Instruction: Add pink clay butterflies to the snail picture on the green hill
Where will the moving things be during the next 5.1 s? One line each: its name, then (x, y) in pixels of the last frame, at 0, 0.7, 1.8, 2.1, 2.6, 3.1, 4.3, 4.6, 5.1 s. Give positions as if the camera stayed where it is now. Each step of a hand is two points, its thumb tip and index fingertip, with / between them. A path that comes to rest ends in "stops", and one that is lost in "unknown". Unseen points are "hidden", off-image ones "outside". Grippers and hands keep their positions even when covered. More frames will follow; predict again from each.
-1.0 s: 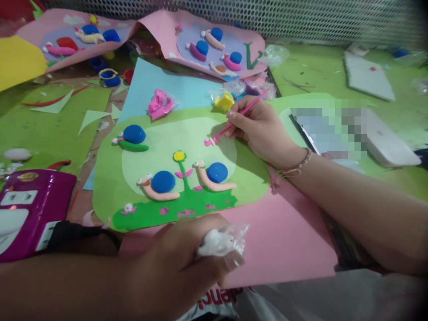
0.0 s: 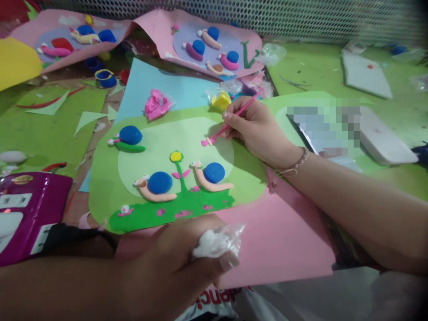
thin pink sculpting tool: (236, 115) (238, 114) (240, 113) (239, 113) (239, 113) (239, 114) (293, 237) (263, 244) (312, 266)
small plastic bag of white clay: (217, 243) (217, 243) (217, 243) (217, 243) (216, 243) (216, 243) (214, 237) (214, 252) (228, 298)
left hand: (240, 247)/(216, 267) (240, 247)/(217, 270) (242, 246)/(217, 270) (240, 246)/(217, 271) (241, 248)/(219, 271) (242, 249)/(218, 273) (238, 233)/(220, 240) (242, 247)/(222, 252) unknown
right hand: (219, 111)/(229, 118) (221, 112)/(230, 119) (222, 108)/(231, 117) (221, 109)/(230, 118) (221, 110)/(230, 117) (223, 110)/(231, 118) (243, 217)/(236, 238) (235, 251)/(224, 269) (256, 307)/(254, 317)

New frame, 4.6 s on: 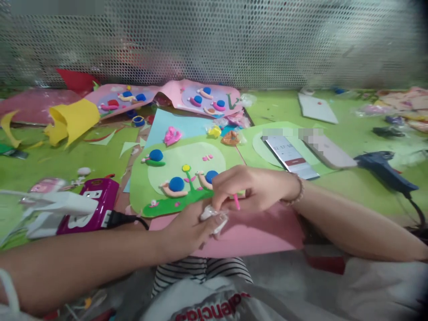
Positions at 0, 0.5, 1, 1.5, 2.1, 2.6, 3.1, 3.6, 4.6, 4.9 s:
thin pink sculpting tool: (236, 200) (256, 204) (241, 210) (243, 203) (247, 205) (244, 203) (243, 186) (220, 151) (223, 146) (224, 146)
small plastic bag of white clay: (215, 219) (222, 231) (216, 221) (214, 216) (216, 216) (215, 217) (215, 212) (217, 215) stops
left hand: (229, 209)/(221, 223) (237, 235)/(227, 237) (230, 212)/(219, 228) (226, 209)/(213, 225) (228, 208)/(220, 220) (226, 208)/(217, 224) (224, 204)/(218, 218) (222, 208)/(220, 217) (221, 211)/(223, 222) (222, 210)/(223, 224)
right hand: (223, 205)/(218, 215) (234, 228)/(233, 234) (222, 212)/(221, 218) (221, 209)/(215, 212) (222, 209)/(220, 218) (221, 211)/(219, 218) (219, 187)/(219, 191) (210, 153)/(209, 158) stops

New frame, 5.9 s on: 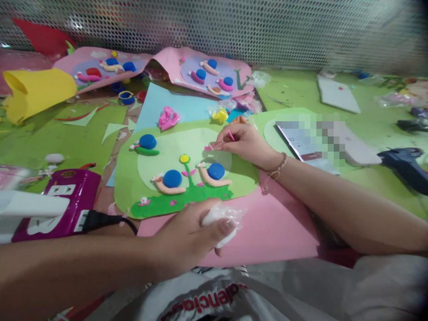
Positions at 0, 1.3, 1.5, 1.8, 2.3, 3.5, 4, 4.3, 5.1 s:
thin pink sculpting tool: (231, 136) (216, 143) (214, 147) (214, 148) (217, 140) (222, 146) (224, 154) (224, 153) (234, 130)
left hand: (235, 217)/(228, 228) (232, 218)/(234, 216) (232, 221)/(231, 209) (228, 224)/(228, 205) (235, 222)/(229, 205) (240, 218)/(237, 215) (242, 220)/(229, 233) (242, 223)/(224, 239) (244, 221)/(228, 239)
right hand: (212, 148)/(218, 147) (214, 145)/(222, 151) (213, 149)/(219, 152) (210, 148)/(217, 153) (210, 138)/(221, 149) (212, 146)/(206, 147) (222, 156)/(204, 145) (223, 153)/(204, 142) (221, 127)/(223, 141)

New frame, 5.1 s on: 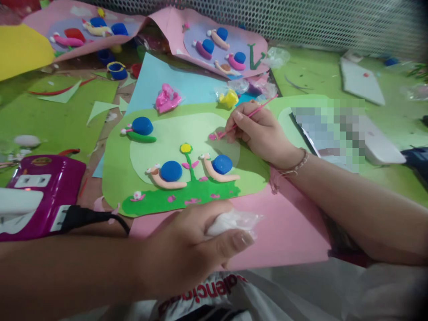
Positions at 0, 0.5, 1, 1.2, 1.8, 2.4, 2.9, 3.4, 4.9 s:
thin pink sculpting tool: (249, 115) (245, 116) (256, 114) (253, 126) (254, 144) (256, 144) (252, 144) (252, 143) (248, 124)
left hand: (259, 230)/(236, 246) (257, 229)/(238, 241) (257, 228)/(242, 235) (258, 230)/(238, 243) (256, 231)/(233, 246) (256, 230)/(232, 246) (257, 231)/(234, 245) (254, 232)/(239, 241) (253, 228)/(230, 235)
right hand: (233, 110)/(233, 129) (231, 109)/(228, 127) (238, 109)/(232, 131) (237, 120)/(234, 141) (240, 143)/(233, 147) (239, 142)/(233, 147) (237, 142)/(231, 148) (237, 141)/(231, 146) (246, 109)/(232, 129)

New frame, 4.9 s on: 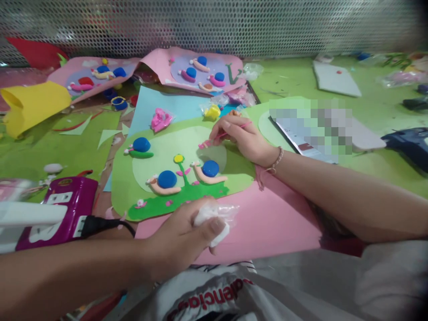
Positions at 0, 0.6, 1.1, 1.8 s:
thin pink sculpting tool: (225, 133) (227, 123) hidden hidden
small plastic bag of white clay: (215, 221) (216, 221) (217, 206) (206, 190)
left hand: (227, 214)/(220, 228) (230, 220)/(218, 222) (230, 229)/(226, 201) (222, 201)/(218, 195)
right hand: (220, 122)/(215, 138) (220, 123)/(214, 126) (223, 135)/(212, 139) (217, 187)/(232, 182)

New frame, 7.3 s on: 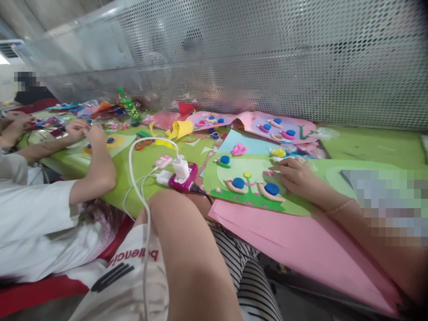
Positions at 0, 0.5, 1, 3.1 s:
right hand: (279, 174)/(270, 170) (280, 171)/(271, 168) (281, 171)/(272, 167) (288, 165)/(276, 165)

